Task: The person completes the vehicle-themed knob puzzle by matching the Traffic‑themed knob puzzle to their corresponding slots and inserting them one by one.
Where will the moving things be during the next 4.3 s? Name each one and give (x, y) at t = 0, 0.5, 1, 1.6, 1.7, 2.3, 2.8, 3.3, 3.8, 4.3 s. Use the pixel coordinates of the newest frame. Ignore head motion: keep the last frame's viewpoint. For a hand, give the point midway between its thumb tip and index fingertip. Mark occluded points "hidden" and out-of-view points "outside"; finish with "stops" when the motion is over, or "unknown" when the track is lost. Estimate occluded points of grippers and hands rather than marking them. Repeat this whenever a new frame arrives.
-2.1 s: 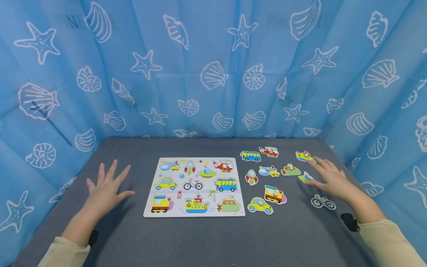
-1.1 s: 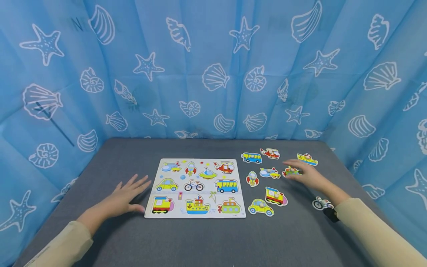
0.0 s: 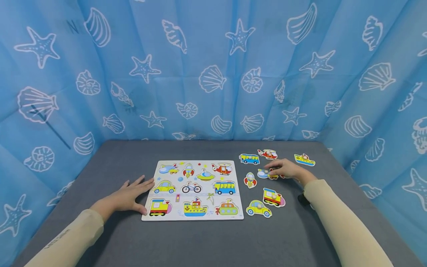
blue and yellow helicopter puzzle piece: (268, 174) (268, 174) (268, 174) (267, 173) (267, 173) (260, 169) (251, 167) (242, 164) (236, 163) (229, 163)
right hand: (271, 171) (270, 172) (269, 172) (269, 171) (269, 171) (262, 166) (254, 163) (245, 161) (239, 161) (232, 160)

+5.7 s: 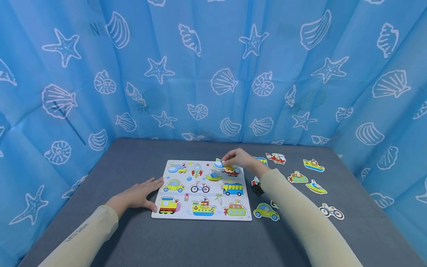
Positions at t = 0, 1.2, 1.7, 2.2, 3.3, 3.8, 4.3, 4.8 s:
blue and yellow helicopter puzzle piece: (223, 165) (211, 166) (205, 166) (199, 166) (189, 168) (185, 169) (179, 169) (176, 169)
right hand: (226, 163) (214, 163) (208, 163) (201, 164) (191, 166) (186, 166) (181, 166) (179, 166)

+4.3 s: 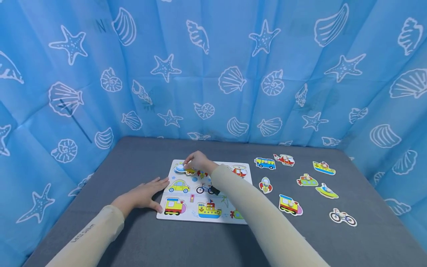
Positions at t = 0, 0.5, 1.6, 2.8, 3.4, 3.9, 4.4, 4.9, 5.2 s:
right hand: (187, 166) (184, 166) (190, 163) (221, 161) (237, 160) (253, 163) (260, 167) (268, 176) (270, 180)

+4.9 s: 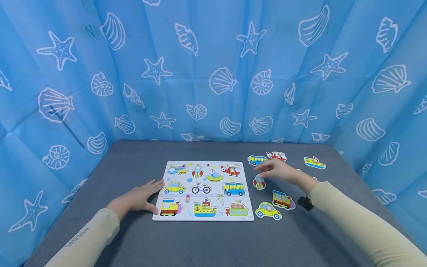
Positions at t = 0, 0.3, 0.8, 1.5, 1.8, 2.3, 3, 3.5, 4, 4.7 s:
red-finned rocket puzzle piece: (259, 182) (259, 182) (259, 183) (259, 183) (259, 184) (259, 183) (254, 175) (244, 171) (235, 169) (223, 169)
right hand: (260, 173) (263, 177) (264, 180) (263, 181) (264, 181) (264, 182) (258, 175) (247, 170) (238, 168) (227, 168)

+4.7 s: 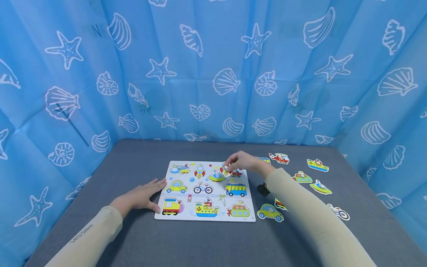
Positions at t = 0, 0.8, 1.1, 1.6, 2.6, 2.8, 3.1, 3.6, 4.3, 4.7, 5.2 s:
red-finned rocket puzzle piece: (225, 170) (217, 171) (213, 170) (206, 171) (200, 172) stops
right hand: (229, 169) (221, 169) (217, 169) (209, 168) (204, 170) (203, 170) (202, 170) (202, 172) (208, 166) (222, 163) (241, 163)

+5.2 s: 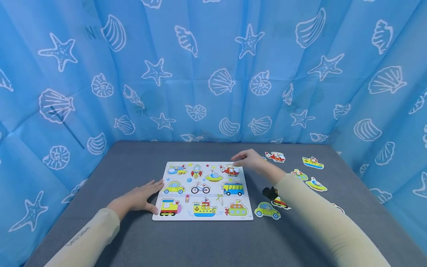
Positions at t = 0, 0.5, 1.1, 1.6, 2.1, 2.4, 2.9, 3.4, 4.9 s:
right hand: (237, 162) (253, 163) (271, 165) (284, 168) (299, 172) (307, 174) (315, 177) (322, 180) unknown

